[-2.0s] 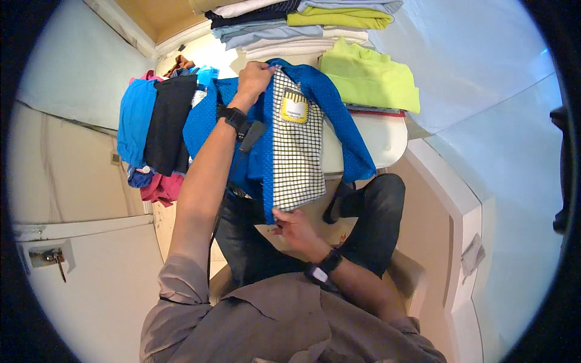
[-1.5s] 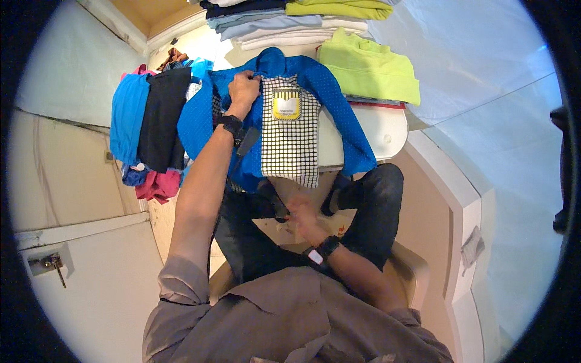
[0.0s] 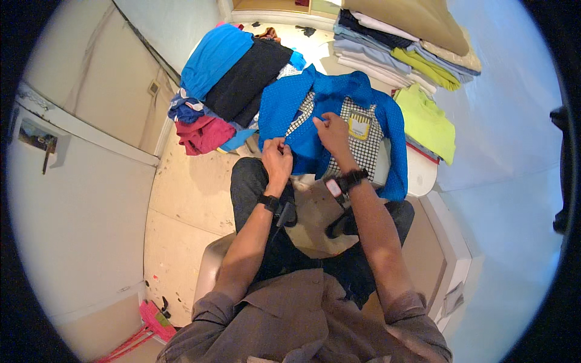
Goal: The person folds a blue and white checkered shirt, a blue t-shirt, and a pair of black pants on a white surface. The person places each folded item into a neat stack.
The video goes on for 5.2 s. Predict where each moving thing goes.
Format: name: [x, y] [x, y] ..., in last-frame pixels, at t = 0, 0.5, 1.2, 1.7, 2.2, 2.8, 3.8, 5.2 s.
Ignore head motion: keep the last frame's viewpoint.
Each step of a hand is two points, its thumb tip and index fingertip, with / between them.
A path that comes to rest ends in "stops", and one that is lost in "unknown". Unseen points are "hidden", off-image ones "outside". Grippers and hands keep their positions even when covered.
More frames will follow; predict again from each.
left hand: [286, 144]/[283, 141] [268, 112]/[263, 111] [300, 126]/[287, 111] [267, 145]/[267, 129] [313, 179]/[310, 171] [275, 87]/[274, 93] [279, 146]/[271, 140] [271, 160]/[265, 149]
right hand: [314, 120]/[322, 120] [316, 110]/[318, 113] [326, 93]/[320, 95] [339, 91]/[337, 95] [342, 97]/[346, 95] [335, 114]/[346, 110] [318, 187]/[320, 186] [367, 173]/[370, 166]

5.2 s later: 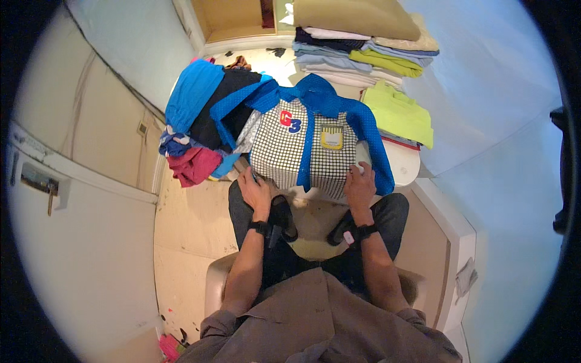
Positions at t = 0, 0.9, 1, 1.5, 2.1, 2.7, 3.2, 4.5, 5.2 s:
blue and white checkered shirt: [307, 138] [310, 136] [314, 135] [315, 135] [314, 134] [312, 133] [320, 136] [322, 130] [311, 136]
left hand: [259, 179]/[251, 169] [305, 164]/[300, 151] [310, 167]/[303, 155] [313, 134]/[310, 126] [317, 138]/[317, 124] [316, 139]/[315, 125] [323, 135]/[322, 124] [341, 122]/[331, 125] [315, 168]/[320, 152]
right hand: [350, 173]/[351, 166] [309, 182]/[317, 160] [313, 184]/[320, 163] [325, 142]/[324, 131] [320, 128]/[319, 112] [312, 127]/[317, 117] [385, 177]/[394, 165] [306, 171]/[308, 161] [350, 150]/[350, 136]

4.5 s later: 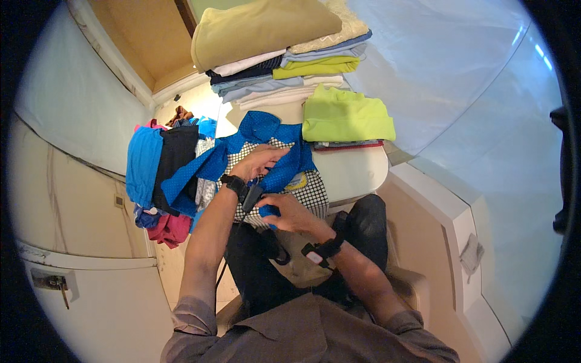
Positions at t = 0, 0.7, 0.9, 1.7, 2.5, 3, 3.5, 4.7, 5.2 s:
left hand: [288, 148]/[282, 152] [278, 202]/[277, 185] [248, 189]/[249, 181] [264, 187]/[258, 173] [225, 187]/[227, 170] [255, 156]/[255, 147] [292, 144]/[287, 133] [300, 140]/[298, 125] [281, 147]/[276, 134]
right hand: [265, 214]/[264, 203] [309, 170]/[305, 155] [307, 167]/[302, 153] [293, 162]/[288, 147] [298, 197]/[292, 182] [299, 193]/[297, 182] [302, 183]/[302, 172] [312, 178]/[313, 173] [295, 174]/[302, 157]

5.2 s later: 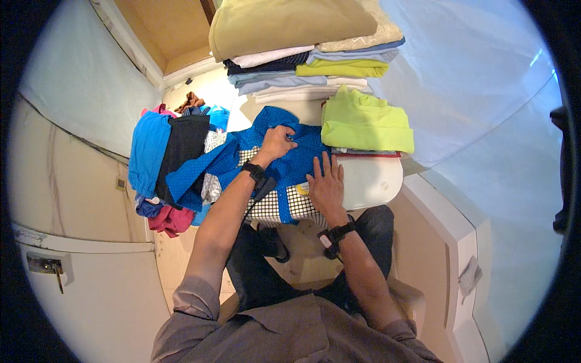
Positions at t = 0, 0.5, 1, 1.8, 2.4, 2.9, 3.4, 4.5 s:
left hand: [296, 146]/[292, 132] [270, 173]/[268, 167] [277, 178]/[269, 164] [213, 178]/[202, 167] [188, 164]/[182, 149] [273, 170]/[262, 161] [232, 170]/[223, 163] [278, 181]/[265, 164]
right hand: [308, 176]/[317, 159] [287, 170]/[296, 150] [294, 153]/[308, 135] [279, 177]/[283, 158] [278, 177]/[283, 158] [323, 165]/[317, 162] [293, 195]/[311, 167] [323, 187]/[331, 170]

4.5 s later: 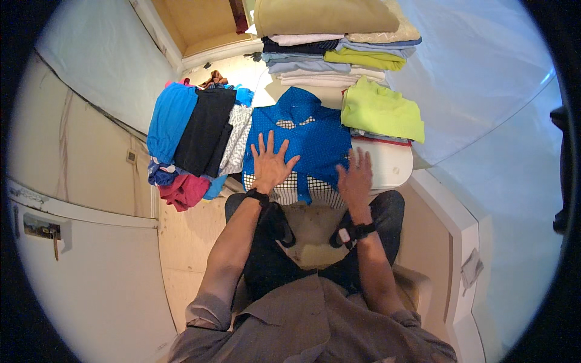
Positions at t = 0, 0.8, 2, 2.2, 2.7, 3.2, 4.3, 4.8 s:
blue and white checkered shirt: [300, 148] [297, 149] [292, 151] [292, 150] [291, 150] [298, 146] [299, 164] [301, 178]
left hand: [297, 158]/[285, 141] [258, 192]/[255, 180] [294, 204]/[289, 206] [297, 208]/[293, 209] [308, 211]/[303, 211] [301, 205]/[303, 199] [271, 212]/[266, 211] [248, 200]/[237, 192]
right hand: [339, 166]/[348, 151] [333, 201]/[342, 191] [303, 205]/[304, 206] [298, 207]/[294, 205] [294, 207]/[292, 206] [331, 207]/[332, 203] [339, 218]/[340, 215] [352, 211]/[349, 206]

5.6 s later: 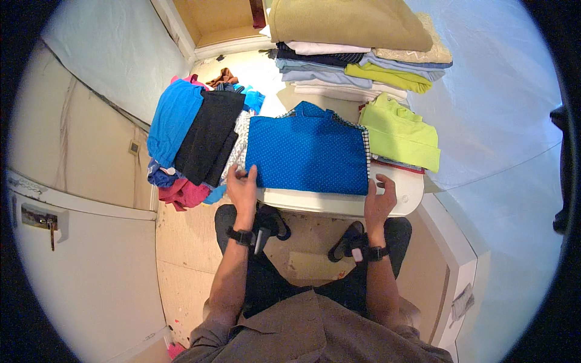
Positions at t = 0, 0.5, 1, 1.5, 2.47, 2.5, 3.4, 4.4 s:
blue and white checkered shirt: [307, 152] [305, 160] [310, 181] [287, 185] [295, 207] [298, 210] [367, 202] [394, 129]
left hand: [252, 167]/[236, 164] [254, 183]/[238, 170] [260, 191]/[262, 190] [265, 203]/[270, 202] [289, 224]/[284, 202] [292, 226]/[288, 203] [344, 208]/[345, 175] [386, 141]/[384, 130]
right hand: [370, 181]/[379, 175] [348, 188]/[362, 177] [360, 192]/[360, 191] [280, 216]/[273, 204] [319, 226]/[315, 214] [318, 231]/[315, 217] [386, 203]/[389, 189] [400, 151]/[396, 152]

